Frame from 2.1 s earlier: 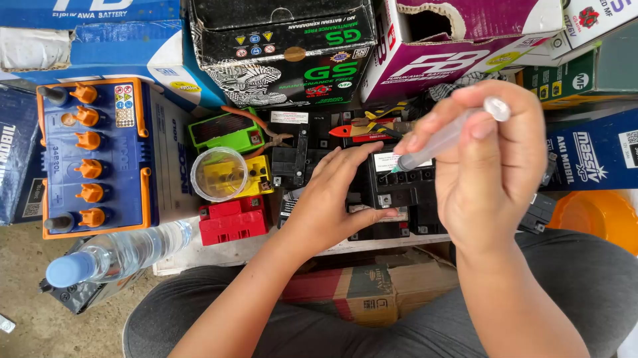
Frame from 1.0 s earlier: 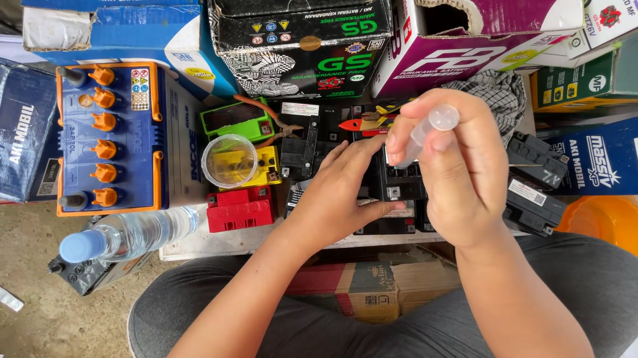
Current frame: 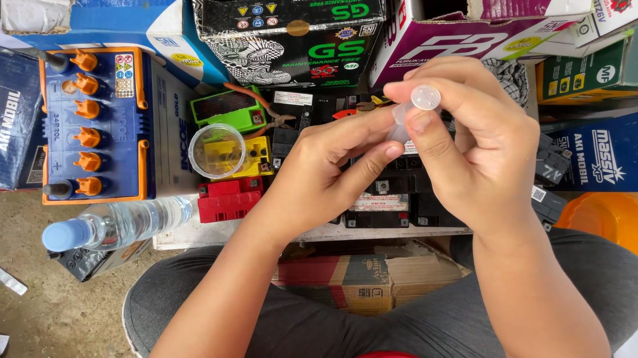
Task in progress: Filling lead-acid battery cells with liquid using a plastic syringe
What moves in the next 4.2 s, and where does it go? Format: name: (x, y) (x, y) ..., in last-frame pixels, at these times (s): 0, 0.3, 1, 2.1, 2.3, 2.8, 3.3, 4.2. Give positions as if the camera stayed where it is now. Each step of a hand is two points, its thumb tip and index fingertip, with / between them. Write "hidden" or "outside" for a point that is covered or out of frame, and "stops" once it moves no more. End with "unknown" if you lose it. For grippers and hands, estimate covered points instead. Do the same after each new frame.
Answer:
large clear plastic syringe with green needle hub: (406, 119) (403, 115) (403, 109) (407, 119) (411, 128) (416, 120) (427, 112) hidden
left hand: (396, 152)/(410, 113) (397, 149)/(404, 112) (397, 147)/(403, 111) (400, 157)/(405, 118) (403, 162)/(406, 126) (403, 161)/(406, 120) (405, 161)/(411, 123) (344, 222)/(378, 196)
right hand: (416, 106)/(395, 88) (417, 96)/(396, 81) (415, 82)/(396, 72) (420, 97)/(408, 79) (425, 110)/(414, 91) (433, 87)/(424, 75) (460, 60)/(439, 50) unknown

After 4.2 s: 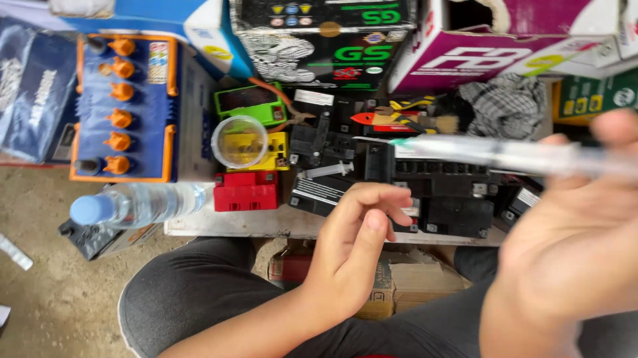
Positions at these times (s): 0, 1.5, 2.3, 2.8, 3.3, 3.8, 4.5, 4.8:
large clear plastic syringe with green needle hub: hidden (301, 195) (294, 179) (480, 179) (552, 130) (525, 125) (472, 126) (476, 107)
left hand: (374, 213)/(404, 193) (282, 174)/(296, 191) (283, 171)/(296, 195) (338, 191)/(365, 204) (367, 159)/(375, 135) (381, 166)/(393, 138) (381, 176)/(390, 137) (392, 198)/(391, 135)

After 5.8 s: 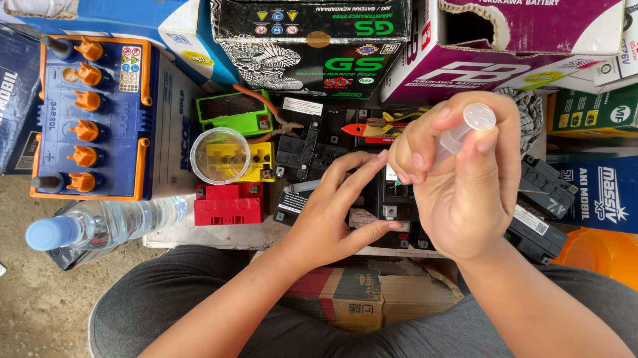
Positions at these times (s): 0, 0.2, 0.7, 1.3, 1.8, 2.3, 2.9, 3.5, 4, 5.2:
large clear plastic syringe with green needle hub: (451, 140) (448, 146) (450, 152) (455, 151) (443, 162) (450, 159) (436, 150) (429, 145) (429, 142) (436, 147)
left hand: (397, 227)/(384, 156) (397, 226)/(384, 156) (396, 226)/(384, 157) (398, 227)/(383, 156) (396, 226)/(383, 157) (397, 226)/(384, 156) (393, 222)/(389, 156) (413, 180)/(426, 144) (415, 182)/(423, 137) (416, 188)/(427, 147)
right hand: (483, 136)/(442, 128) (477, 142)/(439, 136) (475, 146)/(440, 142) (481, 145)/(446, 141) (465, 158)/(427, 155) (475, 155)/(439, 149) (456, 148)/(421, 143) (447, 129)/(421, 112) (447, 118)/(429, 103) (462, 117)/(449, 109)

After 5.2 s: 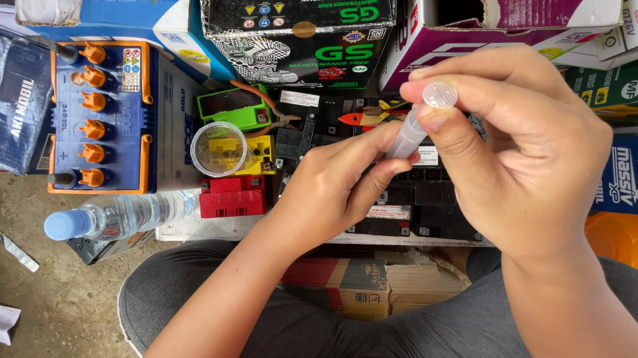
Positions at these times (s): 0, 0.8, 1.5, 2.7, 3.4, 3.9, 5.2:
large clear plastic syringe with green needle hub: (414, 127) (452, 124) (483, 138) (388, 170) (288, 198) (289, 197) (281, 193)
left hand: (399, 170)/(409, 129) (412, 175)/(420, 140) (419, 180)/(428, 146) (317, 185)/(343, 148) (252, 166)/(272, 193) (256, 166)/(276, 194) (274, 183)/(296, 196)
right hand: (431, 94)/(421, 88) (504, 88)/(489, 74) outside/(577, 34) (401, 168)/(391, 147) (342, 250)/(280, 177) (339, 248)/(283, 183) (320, 220)/(313, 203)

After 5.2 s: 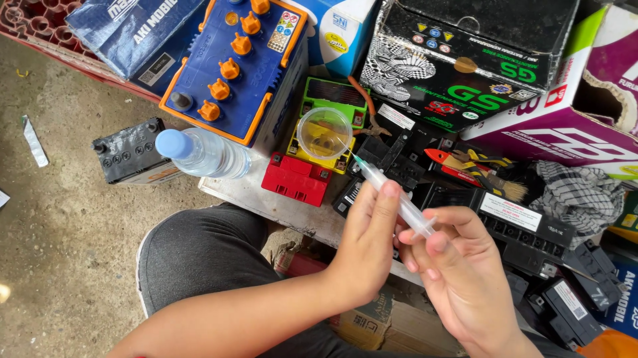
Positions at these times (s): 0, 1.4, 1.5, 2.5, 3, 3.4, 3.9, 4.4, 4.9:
large clear plastic syringe with green needle hub: (397, 200) outside outside outside (626, 225) (614, 226) (605, 224) (614, 221) (619, 216)
left hand: (394, 189)/(403, 208) (490, 264)/(496, 191) (490, 264)/(497, 191) (532, 273)/(544, 176) (563, 234)/(587, 217) (567, 241)/(594, 219) (557, 239)/(593, 209) (573, 244)/(604, 212) (581, 240)/(611, 210)
right hand: (437, 241)/(430, 222) outside outside outside outside outside/(617, 199) outside/(616, 196) outside/(622, 197) outside/(632, 191)

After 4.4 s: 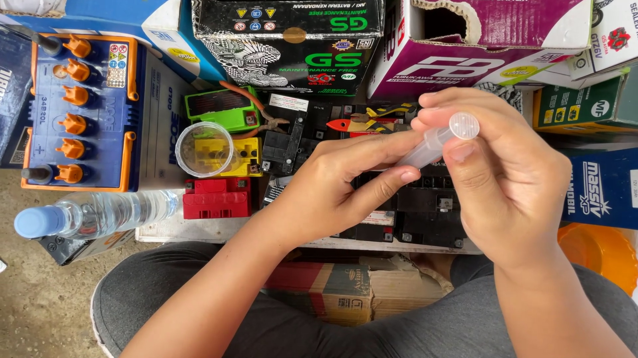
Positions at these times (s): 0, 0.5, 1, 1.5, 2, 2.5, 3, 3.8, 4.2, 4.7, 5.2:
large clear plastic syringe with green needle hub: (429, 147) (435, 139) (435, 136) (439, 137) (440, 140) (443, 141) (444, 141) (450, 140) stops
left hand: (412, 180)/(427, 139) (414, 175)/(432, 135) (415, 171)/(431, 138) (418, 174)/(435, 137) (416, 177)/(431, 142) (419, 177)/(433, 149) (418, 181)/(429, 145) (417, 181)/(430, 147) (417, 181)/(429, 147) (420, 183)/(437, 150) (416, 166)/(441, 127)
right hand: (457, 135)/(426, 121) (462, 123)/(440, 110) (463, 116)/(446, 102) (465, 117)/(450, 110) (465, 121)/(459, 111) (470, 119)/(463, 111) (470, 117)/(463, 111) (486, 115)/(475, 102) (488, 113)/(482, 101) (486, 120)/(475, 110) (487, 118)/(472, 112)

